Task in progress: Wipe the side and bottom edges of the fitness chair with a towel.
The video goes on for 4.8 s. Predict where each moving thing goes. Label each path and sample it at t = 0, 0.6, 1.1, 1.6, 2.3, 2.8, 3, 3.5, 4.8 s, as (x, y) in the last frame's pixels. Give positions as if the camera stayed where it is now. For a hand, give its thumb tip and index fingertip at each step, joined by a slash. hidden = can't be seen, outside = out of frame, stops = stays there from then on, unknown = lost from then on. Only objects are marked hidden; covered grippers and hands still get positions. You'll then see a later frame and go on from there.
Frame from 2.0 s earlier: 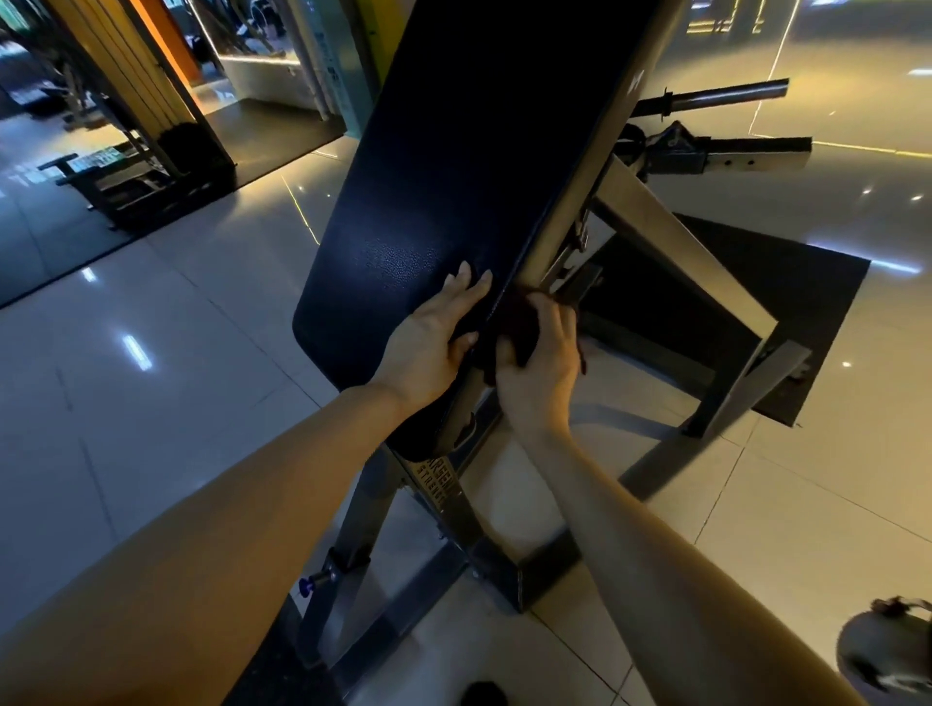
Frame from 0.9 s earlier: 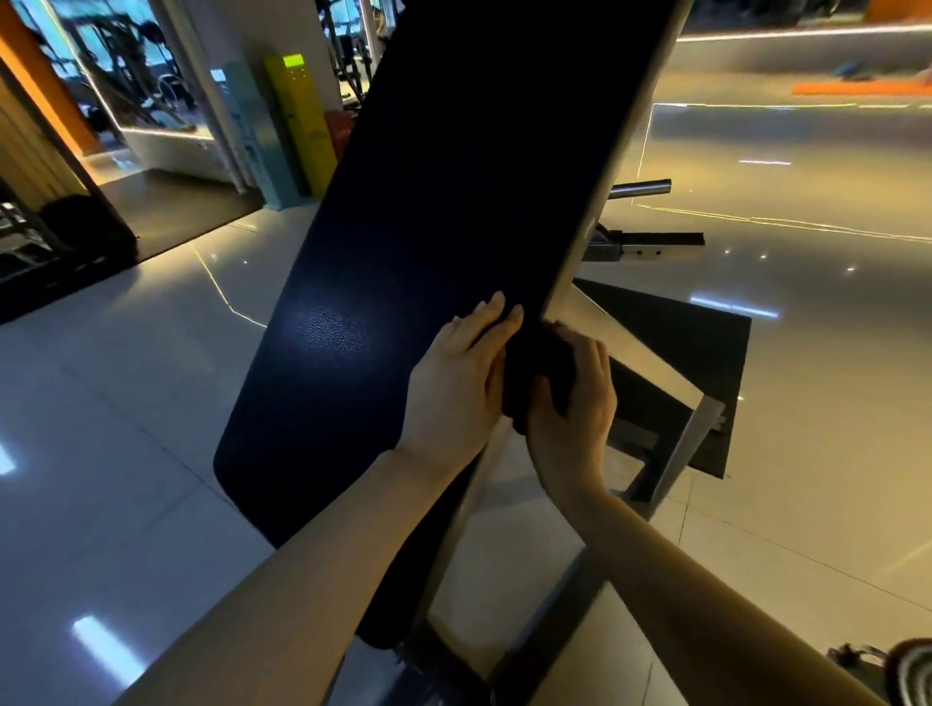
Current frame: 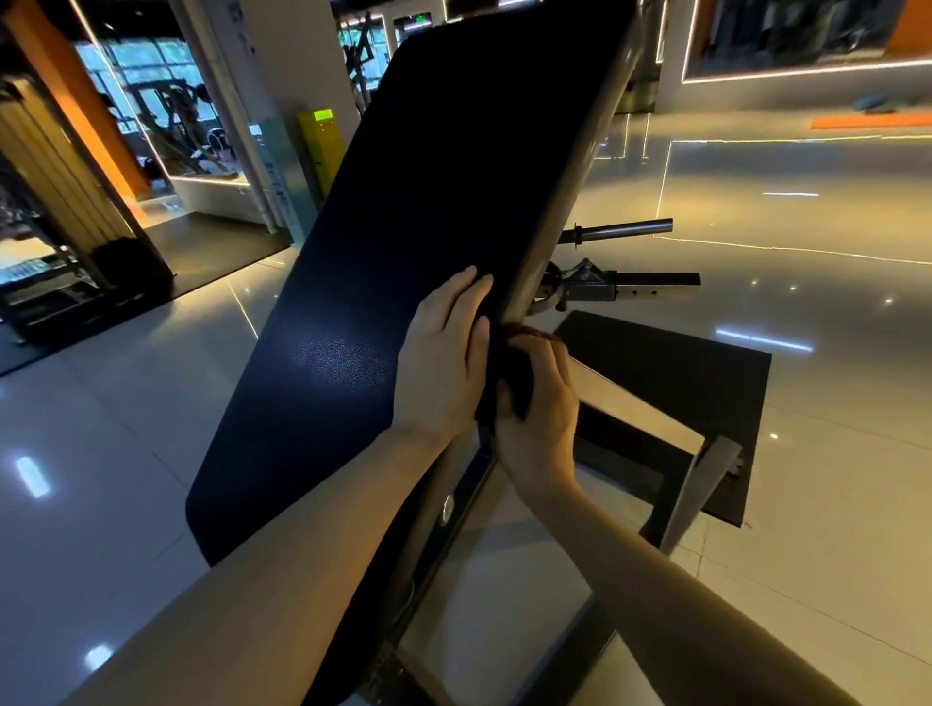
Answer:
dark red towel: (514, 373) (545, 289) (551, 266) (557, 257) (513, 384) (528, 328) (560, 243) (550, 257) (603, 131)
left hand: (479, 316)/(480, 278) (478, 317)/(480, 277) (477, 315)/(478, 275) (476, 317)/(478, 277) (478, 315)/(480, 275) (480, 317)/(480, 277) (478, 316)/(478, 276) (477, 315)/(478, 276) (540, 158)/(544, 120)
right hand: (494, 377)/(497, 343) (538, 296)/(547, 261) (547, 268)/(553, 236) (544, 276)/(550, 232) (505, 397)/(505, 359) (499, 352)/(519, 323) (542, 266)/(586, 212) (533, 277)/(558, 232) (590, 154)/(612, 98)

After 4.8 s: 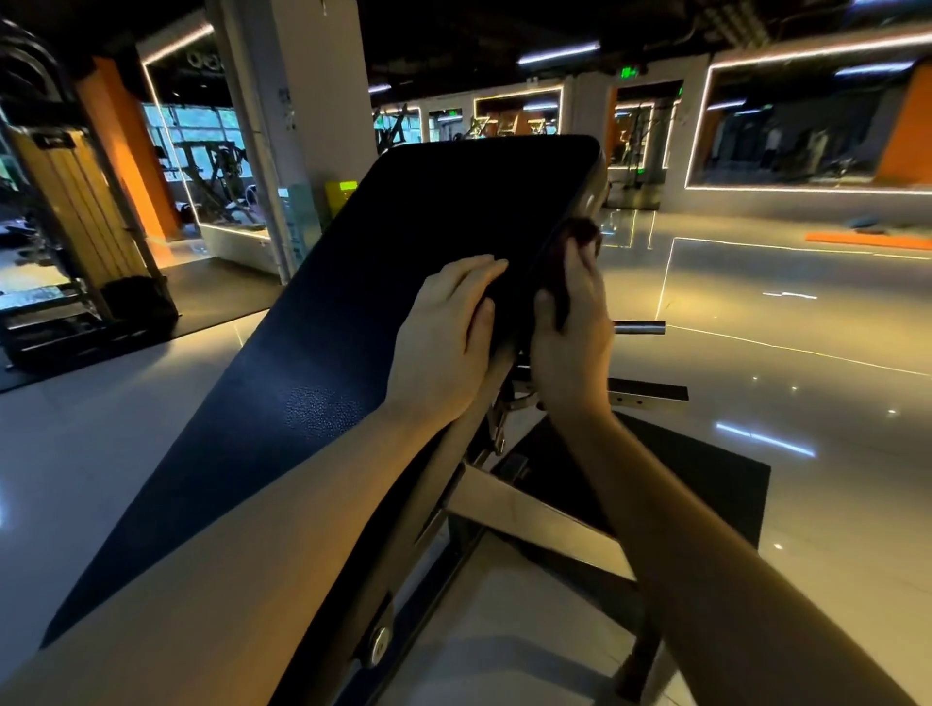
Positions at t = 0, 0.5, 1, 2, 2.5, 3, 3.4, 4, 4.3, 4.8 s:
dark red towel: (559, 271) (563, 260) (537, 314) (564, 256) (598, 194) (607, 170) (602, 219) (595, 264) (528, 364) (585, 233)
left hand: (484, 296)/(494, 256) (485, 295)/(492, 257) (487, 293)/(495, 257) (534, 229)/(533, 208) (533, 231)/(534, 205) (529, 228)/(531, 203) (531, 226)/(533, 201) (479, 278)/(487, 252) (476, 286)/(485, 264) (532, 226)/(530, 201)
right hand: (543, 293)/(571, 239) (548, 281)/(572, 233) (519, 326)/(540, 284) (550, 283)/(570, 224) (581, 220)/(600, 161) (596, 191)/(613, 138) (586, 237)/(604, 177) (572, 279)/(590, 237) (505, 374)/(507, 340) (573, 245)/(598, 190)

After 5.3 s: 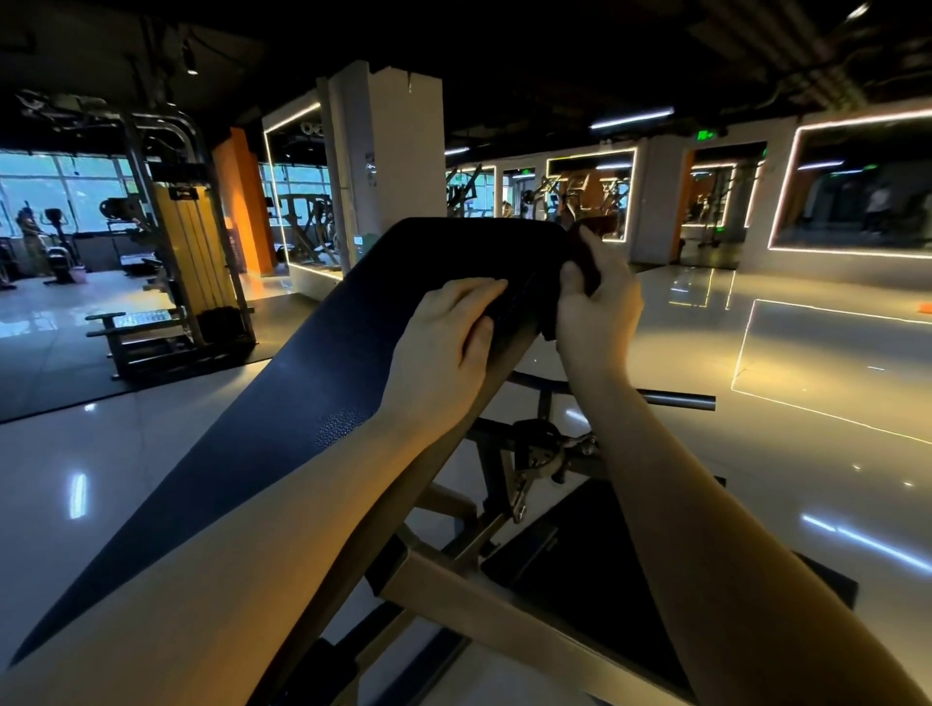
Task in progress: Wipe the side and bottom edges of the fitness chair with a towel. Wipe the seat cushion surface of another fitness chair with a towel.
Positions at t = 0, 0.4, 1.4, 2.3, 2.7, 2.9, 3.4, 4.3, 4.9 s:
dark red towel: (574, 265) (566, 286) (402, 499) (605, 635) (810, 667) (824, 625) (725, 478) (654, 403) (596, 256)
left hand: (485, 315)/(496, 275) (487, 314)/(497, 275) (346, 493)/(356, 451) (599, 658)/(581, 584) (818, 704)/(777, 614) (807, 651)/(792, 575) (712, 497)/(715, 452) (656, 421)/(633, 395) (601, 274)/(598, 207)
right hand: (568, 266)/(584, 226) (575, 267)/(585, 238) (379, 525)/(400, 464) (571, 654)/(625, 583) outside/(814, 635) (845, 679)/(832, 590) (719, 501)/(721, 460) (672, 420)/(641, 378) (599, 255)/(591, 213)

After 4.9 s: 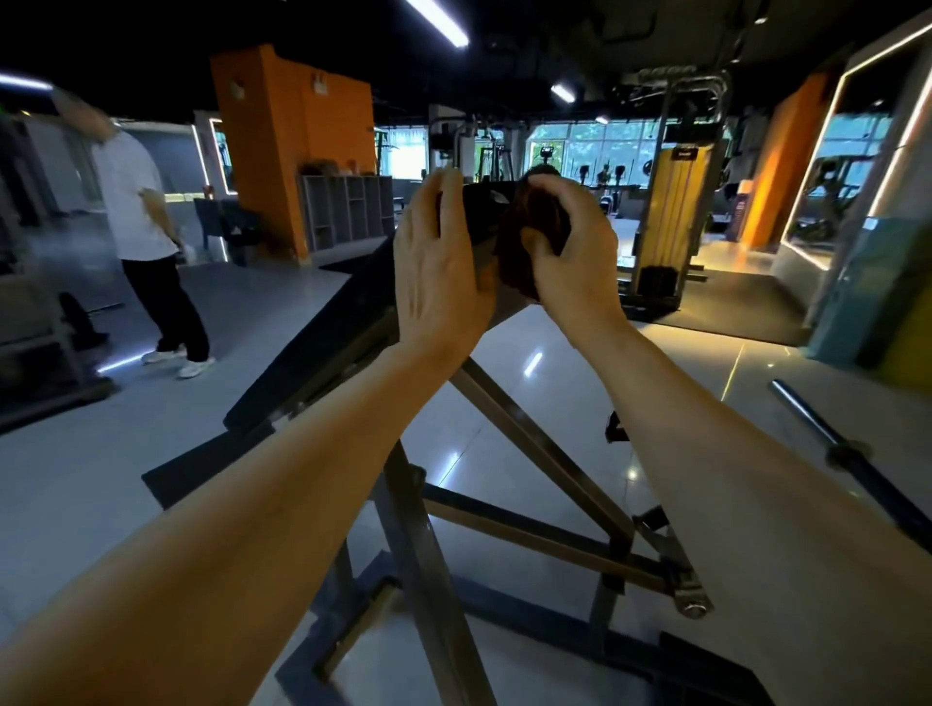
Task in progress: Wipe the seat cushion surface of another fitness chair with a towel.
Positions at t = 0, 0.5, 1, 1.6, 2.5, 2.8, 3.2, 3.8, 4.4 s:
dark red towel: (530, 237) (499, 214) (490, 206) (482, 207) (530, 232) (536, 214) (546, 226) (524, 227) (543, 211)
left hand: (490, 253)/(453, 172) (479, 250)/(439, 194) (475, 249)/(440, 193) (473, 249)/(442, 191) (477, 238)/(446, 193) (485, 241)/(480, 198) (489, 244)/(498, 206) (492, 236)/(496, 211) (494, 252)/(517, 231)
right hand: (531, 237)/(533, 182) (501, 210)/(480, 173) (508, 213)/(480, 182) (499, 218)/(472, 184) (537, 226)/(517, 191) (544, 216)/(524, 184) (554, 224)/(536, 192) (538, 228)/(515, 196) (552, 216)/(531, 188)

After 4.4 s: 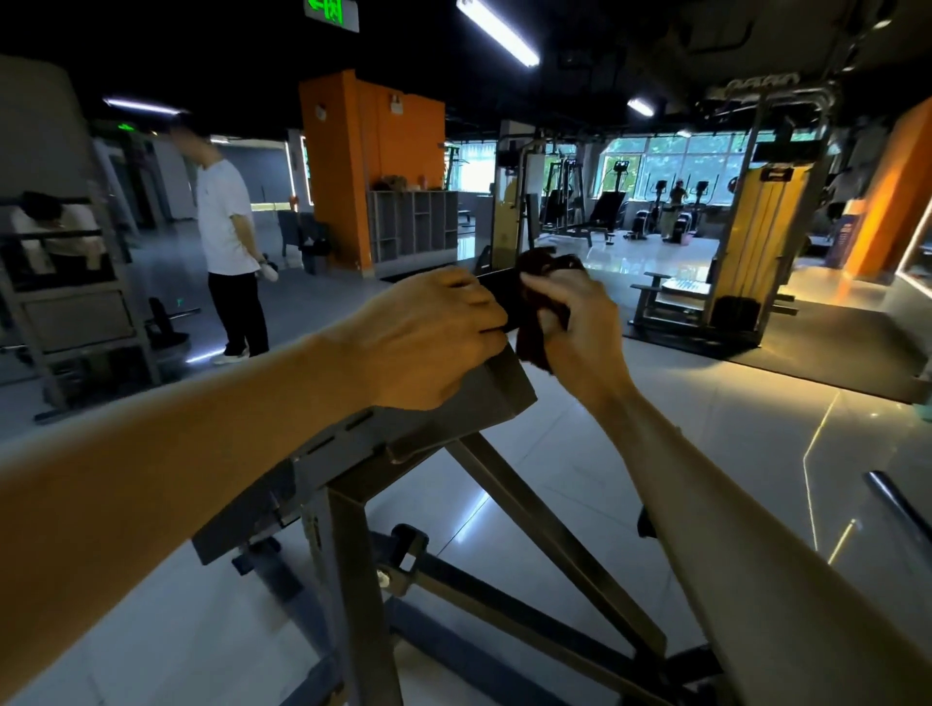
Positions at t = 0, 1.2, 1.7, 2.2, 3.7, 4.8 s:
dark red towel: (540, 306) (562, 308) (591, 301) (573, 301) (421, 334) (560, 309)
left hand: (464, 364)/(497, 336) (431, 358)/(465, 332) (509, 329)/(482, 347) (468, 350)/(492, 311) (375, 473)/(347, 405) (505, 420)/(516, 342)
right hand: (551, 312)/(527, 276) (583, 315)/(558, 275) (615, 292)/(594, 255) (580, 291)/(566, 254) (428, 347)/(414, 297) (565, 311)/(553, 273)

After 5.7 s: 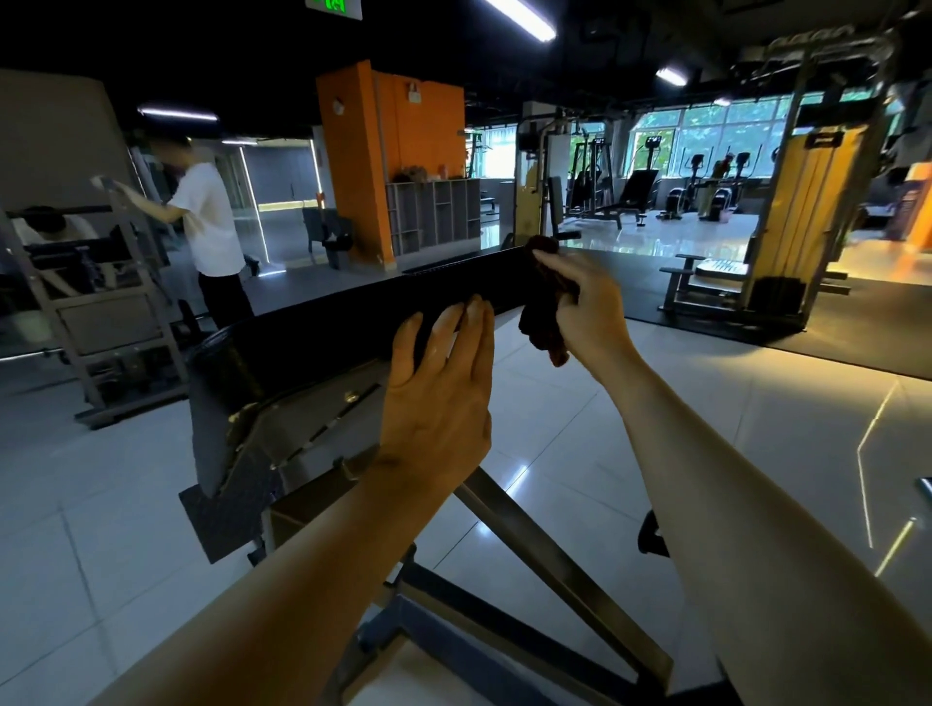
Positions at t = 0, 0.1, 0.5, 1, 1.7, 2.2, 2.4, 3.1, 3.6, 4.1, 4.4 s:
dark red towel: (543, 298) (551, 309) (527, 299) (497, 292) (389, 309) (317, 333) (333, 336) (452, 322) (513, 313) (347, 525) outside
left hand: (469, 391)/(466, 303) (469, 394)/(468, 305) (467, 390)/(473, 307) (379, 465)/(353, 373) (267, 485)/(230, 374) (281, 461)/(235, 370) (290, 465)/(233, 370) (428, 441)/(412, 345) (434, 433)/(416, 331) (321, 538)/(285, 475) outside
right hand: (569, 296)/(540, 253) (568, 296)/(548, 254) (546, 305)/(524, 253) (496, 308)/(490, 270) (374, 340)/(368, 294) (334, 371)/(306, 327) (379, 362)/(335, 321) (457, 343)/(438, 300) (538, 310)/(511, 269) (339, 501)/(353, 443) outside/(121, 689)

